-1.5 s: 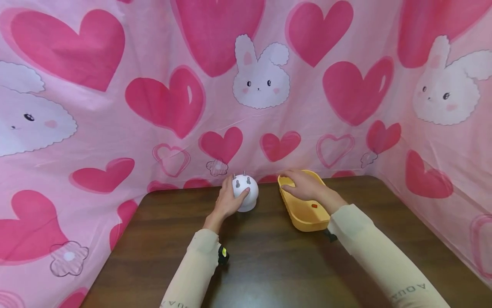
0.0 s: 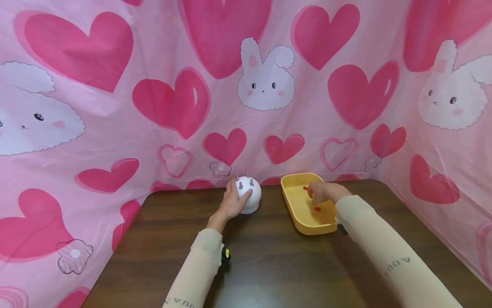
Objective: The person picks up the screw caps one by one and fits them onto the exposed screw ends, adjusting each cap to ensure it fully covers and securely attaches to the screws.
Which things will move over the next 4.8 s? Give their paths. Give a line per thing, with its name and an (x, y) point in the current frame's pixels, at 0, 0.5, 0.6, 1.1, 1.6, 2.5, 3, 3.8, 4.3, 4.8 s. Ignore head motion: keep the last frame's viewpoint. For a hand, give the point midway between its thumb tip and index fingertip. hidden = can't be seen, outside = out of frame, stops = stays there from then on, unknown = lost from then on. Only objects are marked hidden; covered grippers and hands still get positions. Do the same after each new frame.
small red screw cap: (317, 209) hidden hidden hidden hidden (302, 203) (297, 194) (287, 184) (278, 182) (267, 177)
right hand: (315, 203) (319, 210) (320, 210) (319, 214) (316, 216) (304, 203) (298, 195) (287, 185) (277, 182) (267, 176)

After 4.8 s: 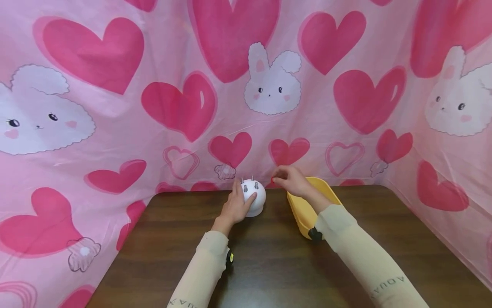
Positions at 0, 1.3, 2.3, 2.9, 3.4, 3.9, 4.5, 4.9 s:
small red screw cap: (273, 181) (250, 173) (243, 177) (243, 179) stops
right hand: (273, 180) (249, 172) (242, 176) (240, 178) (241, 180) (242, 180) (250, 181) (256, 182)

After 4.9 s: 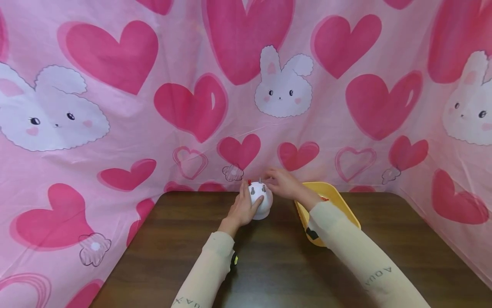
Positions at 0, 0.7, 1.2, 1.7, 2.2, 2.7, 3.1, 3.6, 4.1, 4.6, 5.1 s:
right hand: (263, 184) (279, 185) (291, 186) (305, 188) (313, 190) (320, 198) (322, 200) (321, 200) (322, 202) (320, 208) (312, 206)

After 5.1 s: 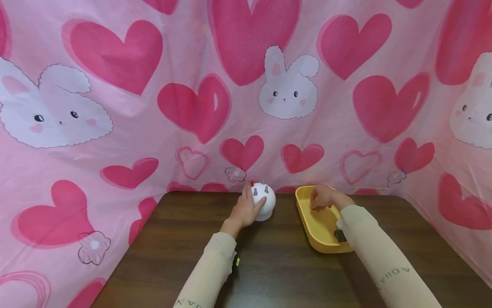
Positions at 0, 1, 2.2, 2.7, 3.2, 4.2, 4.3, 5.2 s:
small red screw cap: hidden (305, 202) (296, 192) (290, 190) (281, 189) (270, 185) (269, 185) (262, 186)
right hand: (315, 209) (308, 204) (297, 192) (290, 191) (282, 189) (270, 186) (268, 186) (261, 186)

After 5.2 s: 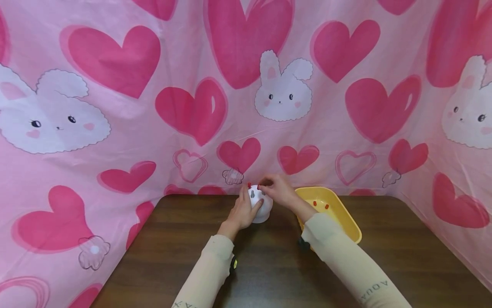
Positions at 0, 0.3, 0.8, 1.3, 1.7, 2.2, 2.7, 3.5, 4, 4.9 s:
right hand: (258, 187) (255, 186) (252, 188) (251, 192) (251, 193) (254, 192) (261, 193) (276, 196) (293, 197) (308, 198)

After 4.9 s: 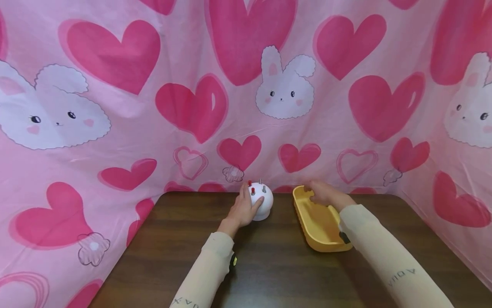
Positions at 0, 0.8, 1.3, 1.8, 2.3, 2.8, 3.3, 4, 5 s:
right hand: (309, 196) (313, 205) (315, 205) unknown

